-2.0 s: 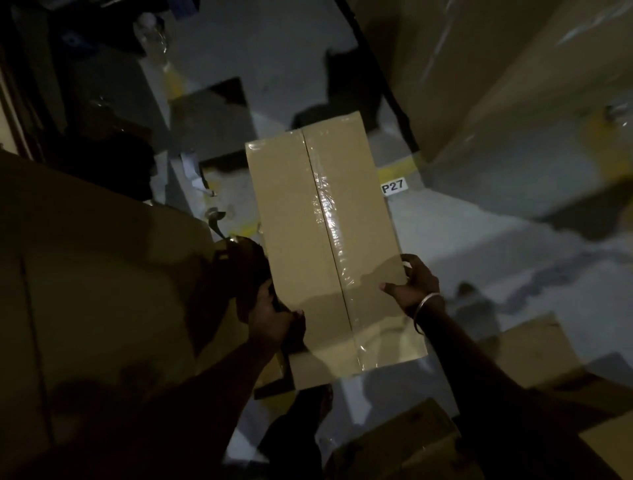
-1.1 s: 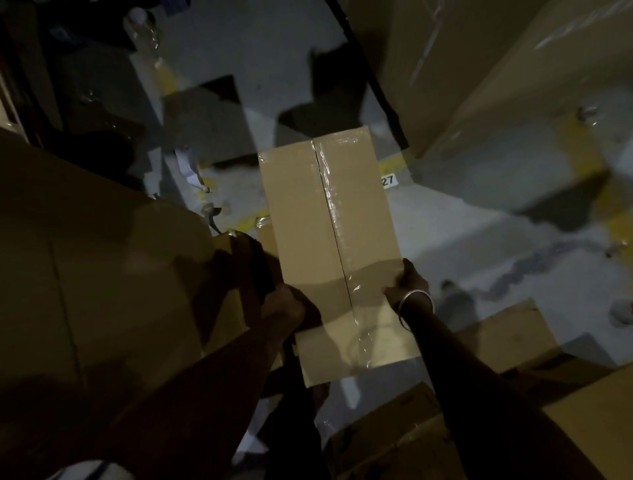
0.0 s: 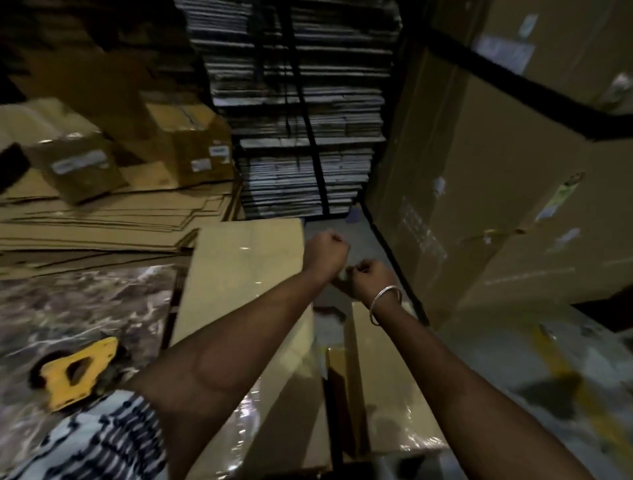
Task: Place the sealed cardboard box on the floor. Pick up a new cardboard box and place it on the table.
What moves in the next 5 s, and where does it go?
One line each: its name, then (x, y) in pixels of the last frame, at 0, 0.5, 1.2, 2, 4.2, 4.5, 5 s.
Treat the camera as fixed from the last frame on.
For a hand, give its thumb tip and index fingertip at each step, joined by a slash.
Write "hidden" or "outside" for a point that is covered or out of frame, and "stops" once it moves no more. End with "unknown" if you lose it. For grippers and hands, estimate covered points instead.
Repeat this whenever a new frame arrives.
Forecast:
left hand: (343, 243)/(345, 246) (17, 314)/(25, 323) outside outside unknown
right hand: (349, 271)/(349, 279) (54, 324)/(53, 337) outside outside outside unknown

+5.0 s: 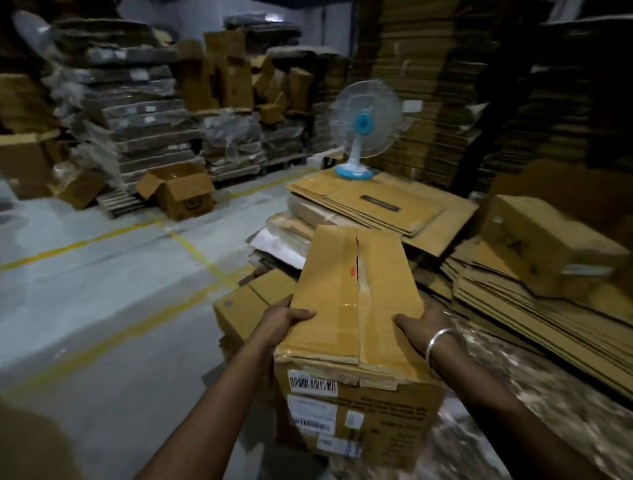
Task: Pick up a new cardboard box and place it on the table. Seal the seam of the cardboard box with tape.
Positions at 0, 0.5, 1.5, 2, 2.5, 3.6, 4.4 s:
cardboard box with barcode labels and red mark: (354, 332) (494, 400) (516, 428) (489, 409) (497, 406) stops
left hand: (319, 313)/(311, 302) (456, 389)/(454, 361) (559, 396)/(530, 351) (569, 400)/(561, 373) (583, 423)/(563, 373) (560, 376)/(563, 371) (561, 347)/(586, 365)
right hand: (390, 312)/(407, 312) (572, 433)/(597, 448) (606, 474)/outside outside outside outside/(605, 405) outside/(608, 413)

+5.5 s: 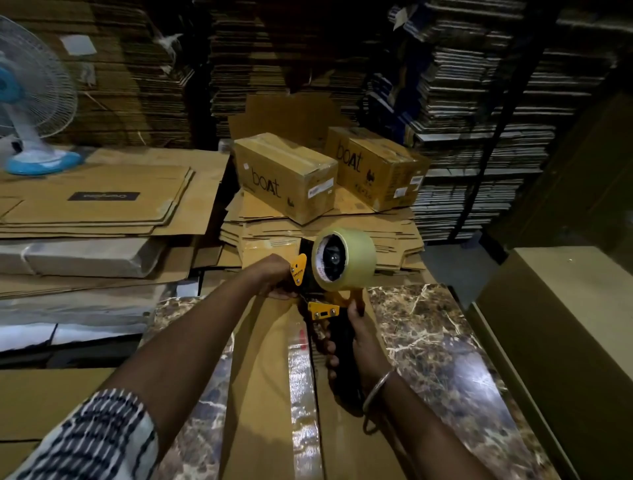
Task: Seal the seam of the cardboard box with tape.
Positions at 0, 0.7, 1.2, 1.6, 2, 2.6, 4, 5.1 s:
cardboard box with barcode labels and red mark: (305, 376) (305, 376) (305, 376) (305, 376) (305, 376) (309, 357) (313, 373) (320, 372)
yellow and black tape dispenser: (333, 287) (314, 241) (311, 241) (310, 235) (307, 240) (303, 246) (299, 291) (297, 323)
left hand: (296, 276)/(296, 283) (297, 227)/(294, 236) (297, 228)/(298, 236) (294, 226)/(296, 236) (299, 230)/(292, 237) (294, 241)/(292, 245) (297, 271)/(308, 259) (300, 293)/(312, 276)
right hand: (351, 300)/(325, 337) (323, 253)/(302, 288) (318, 255)/(301, 288) (319, 250)/(299, 281) (316, 253)/(299, 284) (313, 255)/(297, 287) (318, 297)/(302, 339) (323, 331)/(313, 385)

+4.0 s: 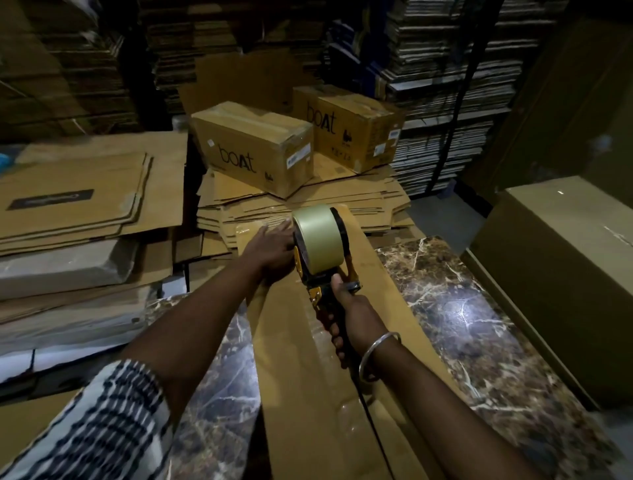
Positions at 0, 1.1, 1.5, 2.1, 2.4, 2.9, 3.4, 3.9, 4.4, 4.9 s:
cardboard box with barcode labels and red mark: (331, 346) (339, 341) (331, 322) (328, 317) (327, 313) (319, 300) (319, 296) (313, 275) (314, 273) (305, 264)
yellow and black tape dispenser: (322, 267) (332, 297) (329, 276) (347, 313) (343, 301) (366, 319) (358, 318) (353, 290) (375, 319) (365, 293)
left hand: (299, 247)/(307, 232) (308, 269)/(315, 249) (301, 255)/(305, 238) (319, 285)/(324, 274) (315, 275)/(318, 258) (314, 269)/(321, 252) (325, 294)/(331, 268) (322, 269)/(325, 254) (339, 287)/(342, 271) (327, 273)/(331, 261)
right hand: (336, 271)/(326, 317) (351, 305)/(352, 362) (341, 280)/(342, 327) (362, 323)/(364, 380) (360, 307)/(358, 360) (386, 333)/(387, 386) (379, 332)/(378, 380) (374, 301)/(374, 348) (393, 337)/(370, 363) (385, 307)/(366, 324)

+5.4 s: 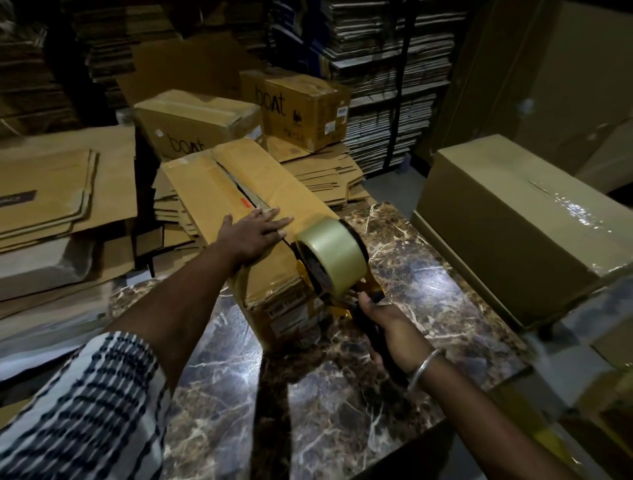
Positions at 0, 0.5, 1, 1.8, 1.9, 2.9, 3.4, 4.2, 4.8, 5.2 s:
cardboard box with barcode labels and red mark: (257, 233) (257, 231) (256, 232) (257, 228) (257, 228) (256, 228) (259, 231) (256, 233) (265, 255) (254, 264)
yellow and black tape dispenser: (336, 275) (338, 288) (356, 314) (361, 329) (361, 330) (399, 318) (418, 301) (418, 258) (363, 219) (286, 226)
left hand: (284, 231)/(292, 217) (305, 257)/(307, 229) (309, 258)/(316, 237) (332, 273)/(345, 268) (330, 275)/(346, 270) (331, 285)/(328, 283) (335, 279)/(345, 271) (343, 273)/(348, 222) (309, 323)/(334, 282) (282, 361)/(281, 311)
right hand: (361, 294)/(364, 338) (357, 305)/(362, 351) (376, 339)/(374, 372) (376, 360)/(376, 373) (373, 355)/(374, 373) (412, 338)/(402, 366) (435, 323)/(412, 351) (432, 279)/(406, 304) (379, 241)/(355, 278) (305, 240)/(285, 287)

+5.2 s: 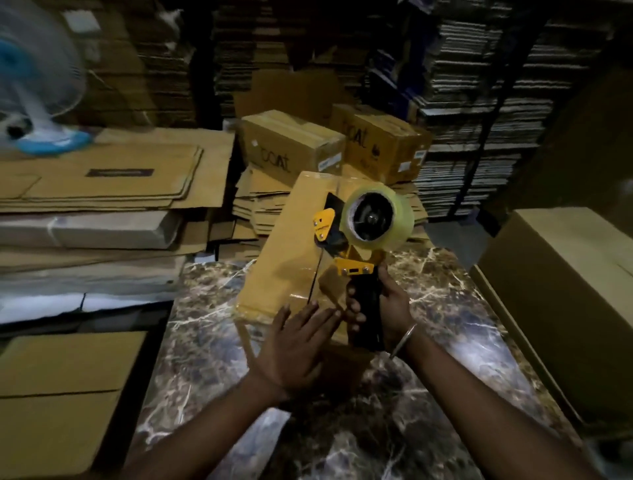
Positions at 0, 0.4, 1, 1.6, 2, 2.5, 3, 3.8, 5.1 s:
cardboard box with barcode labels and red mark: (312, 272) (315, 277) (315, 269) (357, 258) (361, 263) stops
yellow and black tape dispenser: (364, 241) (361, 245) (359, 243) (298, 249) (311, 252) (317, 250) (313, 252) (287, 275) (256, 275)
left hand: (325, 363)/(334, 317) (329, 324)/(275, 322) (330, 320)/(277, 326) (304, 321)/(283, 299) (243, 291)/(256, 289) (265, 274)/(281, 284) (264, 285)/(269, 286) (230, 266)/(230, 274) (229, 266)/(232, 274)
right hand: (378, 258)/(348, 295) (374, 260)/(345, 292) (381, 262)/(348, 297) (318, 261)/(310, 305) (323, 265)/(305, 309) (336, 268)/(312, 312) (331, 267)/(311, 312) (309, 285)/(315, 332) (275, 286)/(282, 328)

